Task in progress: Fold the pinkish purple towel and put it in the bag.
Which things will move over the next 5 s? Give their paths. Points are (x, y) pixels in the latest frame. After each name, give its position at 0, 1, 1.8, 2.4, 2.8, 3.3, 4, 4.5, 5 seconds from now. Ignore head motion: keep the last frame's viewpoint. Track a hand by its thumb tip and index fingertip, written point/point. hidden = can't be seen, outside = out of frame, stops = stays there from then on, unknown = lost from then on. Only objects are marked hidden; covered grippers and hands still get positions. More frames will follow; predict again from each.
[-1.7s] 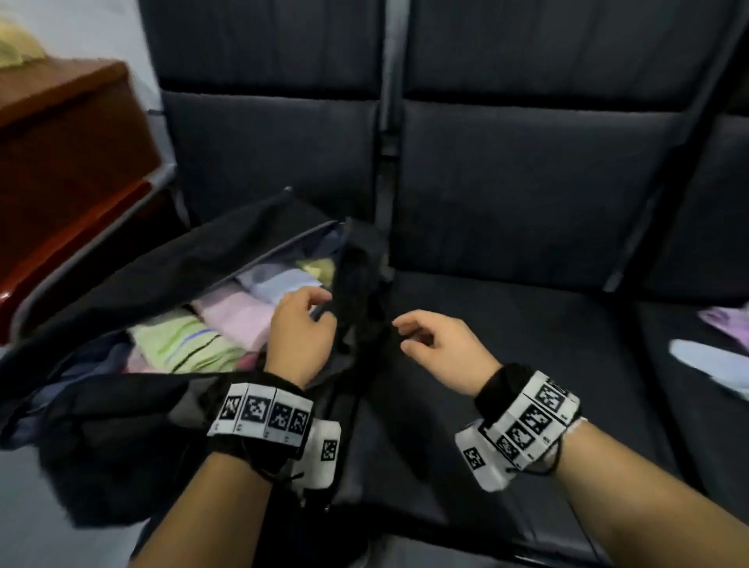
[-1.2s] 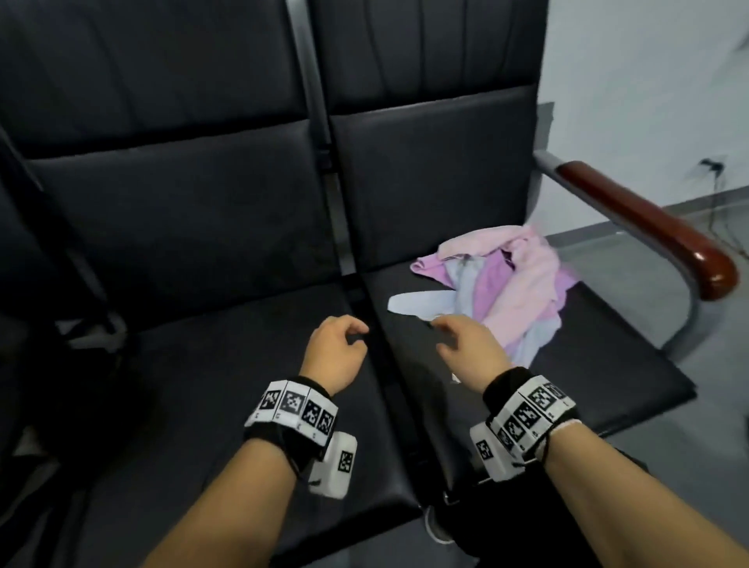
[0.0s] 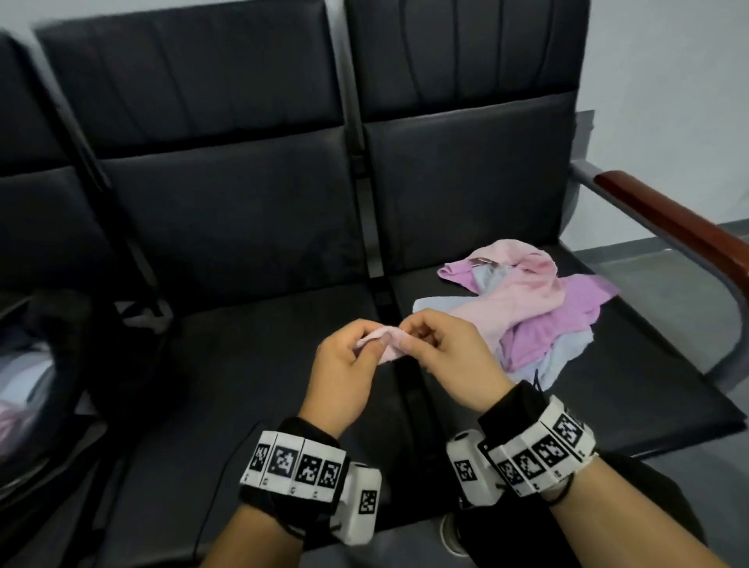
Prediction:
light pink towel: (497, 302) (234, 448) (258, 389) (149, 395) (180, 415) (239, 459) (216, 408) (213, 400) (241, 438)
left hand: (384, 337)/(399, 338) (120, 405)/(151, 414) (115, 390)/(144, 400) outside outside (215, 415)/(226, 405) (42, 360)/(48, 375) (118, 314)/(124, 327) (192, 385)/(204, 368)
right hand: (398, 340)/(398, 338) (256, 421)/(247, 414) (326, 387)/(310, 374) (342, 277)/(315, 274) (316, 301)/(305, 310) (216, 391)/(201, 400) (340, 350)/(320, 351) (289, 350)/(259, 355) (266, 410)/(244, 412)

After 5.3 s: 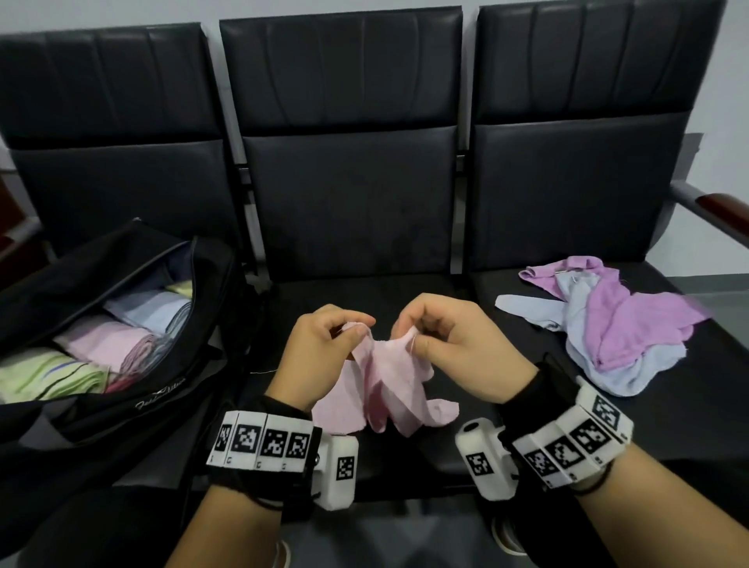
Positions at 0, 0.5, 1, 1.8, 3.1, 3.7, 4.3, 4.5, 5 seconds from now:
light pink towel: (386, 381) (389, 389) (389, 392) (349, 379) (348, 335) (356, 318) (363, 335) (365, 404) (373, 406)
left hand: (359, 324)/(374, 319) (377, 341)/(387, 333) (383, 351)/(387, 333) (292, 305)/(303, 296) (216, 270)/(209, 268) (232, 244)/(224, 238) (237, 332)/(236, 327) (253, 400)/(253, 396) (269, 376)/(271, 369)
right hand: (414, 341)/(398, 336) (404, 334)/(381, 333) (408, 336)/(384, 334) (414, 409)/(437, 399) (470, 258)/(474, 255) (465, 218)/(464, 204) (479, 308)/(473, 295) (476, 373)/(467, 360) (457, 349)/(457, 338)

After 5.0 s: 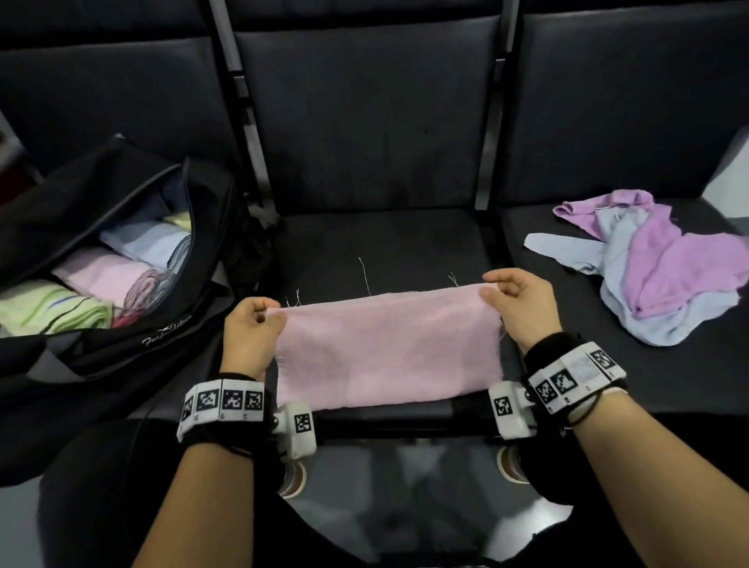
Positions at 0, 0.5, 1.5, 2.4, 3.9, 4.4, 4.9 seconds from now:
light pink towel: (389, 349) (384, 340) (380, 350) (364, 352) (365, 337) (376, 346) (377, 354)
left hand: (278, 315)/(280, 308) (291, 331)/(291, 313) (336, 333)/(345, 332) (331, 365)/(341, 338) (339, 373)/(355, 369) (340, 352)/(334, 357) (338, 348)/(332, 351)
right hand: (483, 292)/(484, 280) (467, 309)/(478, 297) (436, 324)/(429, 294) (406, 361)/(387, 346) (406, 378)/(394, 359) (415, 335)/(422, 335) (407, 342)/(412, 322)

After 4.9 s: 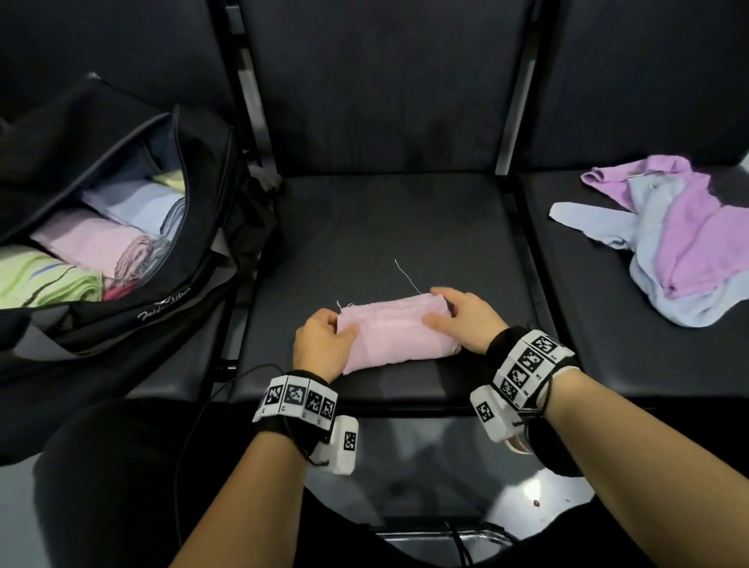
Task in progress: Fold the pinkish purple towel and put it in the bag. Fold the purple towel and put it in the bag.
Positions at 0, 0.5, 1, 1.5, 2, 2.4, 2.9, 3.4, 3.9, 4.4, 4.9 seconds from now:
light pink towel: (396, 333) (388, 325) (254, 291) (93, 234) outside outside outside outside outside stops
purple towel: (700, 240) (700, 240) (700, 240) (700, 240) (700, 240) (700, 240) (700, 240) (700, 240) (700, 240) (700, 240) outside
black duffel bag: (117, 258) (117, 258) (117, 258) (117, 258) (117, 258) (1, 251) outside outside outside (117, 251) (117, 251)
left hand: (351, 325)/(345, 327) (354, 335)/(350, 293) (274, 280)/(269, 250) (46, 222)/(44, 216) outside outside outside outside outside (360, 199)/(361, 182) (592, 236)/(603, 230)
right hand: (424, 319)/(429, 297) (407, 306)/(420, 291) (231, 250)/(226, 218) (86, 235)/(91, 206) outside outside outside outside (6, 278)/outside (452, 206)/(449, 172) (666, 269)/(671, 248)

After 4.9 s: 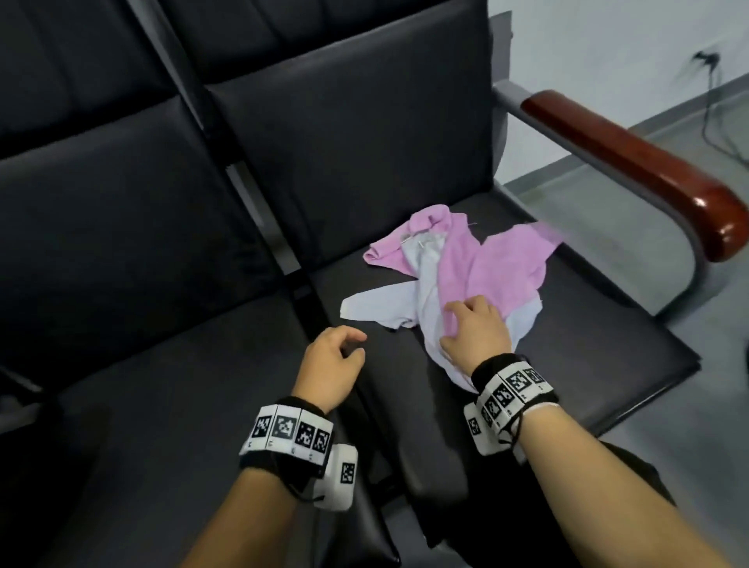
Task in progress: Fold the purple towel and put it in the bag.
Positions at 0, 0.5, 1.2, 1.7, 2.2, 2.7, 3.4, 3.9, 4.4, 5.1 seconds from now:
purple towel: (491, 267) (468, 263) hidden hidden hidden hidden outside hidden hidden hidden
left hand: (360, 353)/(368, 340) (359, 346)/(370, 331) (126, 556)/outside outside outside outside outside outside outside outside
right hand: (450, 339)/(450, 311) (473, 239)/(468, 233) (85, 512)/(35, 532) outside outside outside (174, 530)/(185, 545) outside outside (250, 523)/(273, 519)

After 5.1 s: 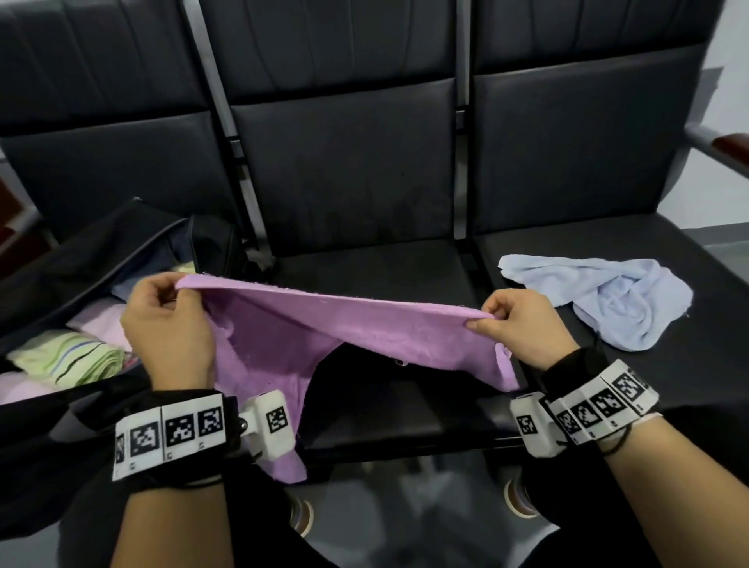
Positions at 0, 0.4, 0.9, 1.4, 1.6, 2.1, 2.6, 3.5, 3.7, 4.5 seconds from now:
purple towel: (328, 328) (355, 335) (380, 372) (378, 379) (376, 376) (373, 380) (369, 377) (310, 317) (333, 292) (344, 300)
left hand: (184, 281)/(186, 273) (263, 293)/(266, 288) (355, 343)/(368, 316) (367, 347)/(365, 327) (358, 348)/(361, 339) (355, 346)/(368, 333) (356, 346)/(364, 340) (142, 250)/(153, 229) (138, 239)/(144, 217) (137, 237)/(145, 211)
right hand: (466, 325)/(486, 326) (444, 311)/(455, 315) (411, 362)/(380, 350) (388, 353)/(378, 354) (396, 342)/(388, 346) (368, 340)/(385, 344) (371, 338)/(385, 343) (447, 272)/(452, 271) (463, 219)/(459, 221) (492, 190)/(500, 171)

